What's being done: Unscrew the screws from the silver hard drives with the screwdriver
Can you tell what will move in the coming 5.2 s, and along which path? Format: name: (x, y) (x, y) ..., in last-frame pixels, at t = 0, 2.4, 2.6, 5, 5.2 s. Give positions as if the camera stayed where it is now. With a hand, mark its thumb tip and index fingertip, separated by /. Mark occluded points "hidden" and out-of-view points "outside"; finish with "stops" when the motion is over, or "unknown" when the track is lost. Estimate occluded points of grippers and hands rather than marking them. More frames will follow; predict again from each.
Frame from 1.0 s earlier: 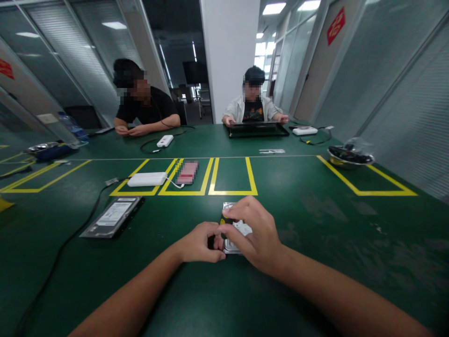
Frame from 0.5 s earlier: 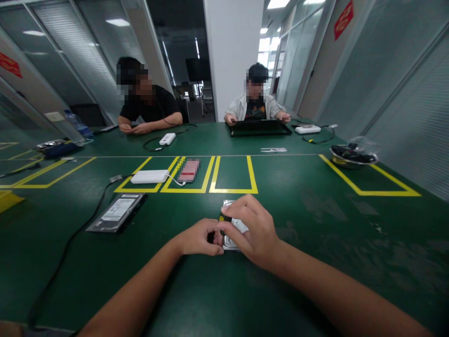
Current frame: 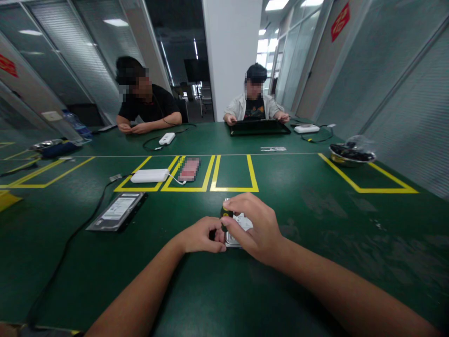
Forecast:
right hand: (228, 220)/(224, 211) (224, 224)/(223, 216) (224, 223)/(223, 214) (215, 232)/(217, 214) (214, 233)/(217, 217)

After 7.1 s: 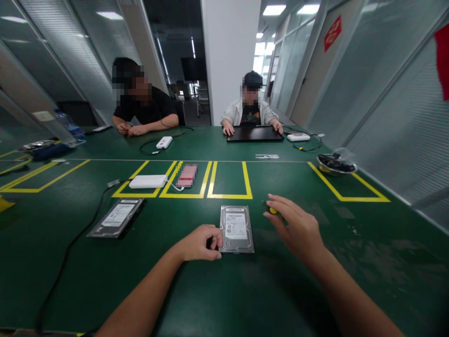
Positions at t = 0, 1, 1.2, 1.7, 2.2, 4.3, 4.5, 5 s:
left hand: (219, 259)/(220, 249) (218, 242)/(218, 242) (214, 230)/(215, 228) (153, 220)/(148, 215) (132, 232)/(132, 228) (137, 230)/(136, 235) (150, 224)/(145, 230) (205, 220)/(204, 225)
right hand: (269, 213)/(266, 205) (272, 224)/(269, 219) (272, 225)/(268, 216) (272, 227)/(267, 219) stops

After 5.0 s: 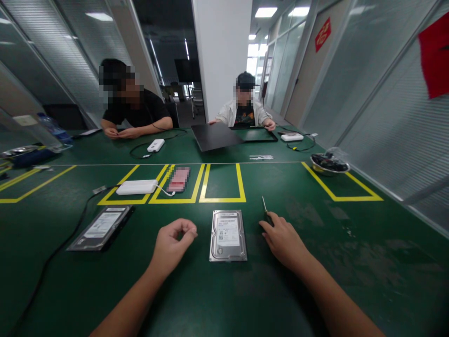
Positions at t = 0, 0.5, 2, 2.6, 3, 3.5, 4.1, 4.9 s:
black and yellow screwdriver: (267, 213) (266, 213) (266, 214) (267, 214) (267, 214) (267, 214) (270, 211) (275, 228)
left hand: (195, 228)/(193, 234) (222, 230)/(223, 232) (244, 257)/(244, 258) (246, 257)/(246, 261) (246, 259)/(247, 263) (245, 259)/(244, 260) (239, 261)/(243, 262) (240, 260)/(244, 261)
right hand: (267, 232)/(261, 223) (267, 232)/(261, 223) (267, 232)/(261, 223) (267, 232)/(261, 223) (267, 232)/(261, 223) (269, 230)/(264, 221) (267, 221)/(265, 209) (276, 230)/(288, 213)

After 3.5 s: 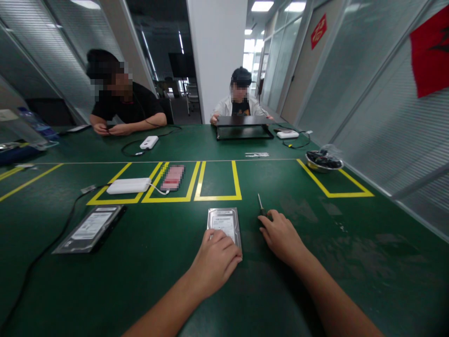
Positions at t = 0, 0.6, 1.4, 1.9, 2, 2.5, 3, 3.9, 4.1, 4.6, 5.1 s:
black and yellow screwdriver: (262, 212) (265, 208) (270, 225) (260, 232) (260, 232) (259, 234) (248, 244) (249, 242) (249, 246) (252, 242) (249, 242)
right hand: (264, 227)/(259, 219) (262, 219)/(260, 206) (271, 228)/(283, 211) (262, 237)/(271, 219) (261, 237)/(271, 219) (260, 239)/(267, 221) (253, 251)/(249, 239) (253, 248)/(253, 249) (254, 249)/(254, 256) (253, 245)/(253, 247) (252, 244)/(252, 246)

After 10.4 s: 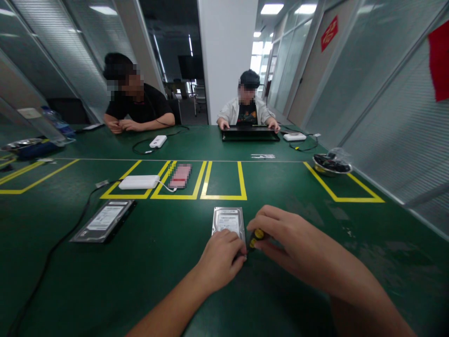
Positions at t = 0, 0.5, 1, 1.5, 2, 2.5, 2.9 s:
right hand: (259, 239)/(255, 245) (265, 237)/(250, 243) (261, 235)/(252, 247) (262, 238)/(251, 244) (261, 236)/(246, 243) (258, 239)/(257, 242) (253, 236)/(259, 236)

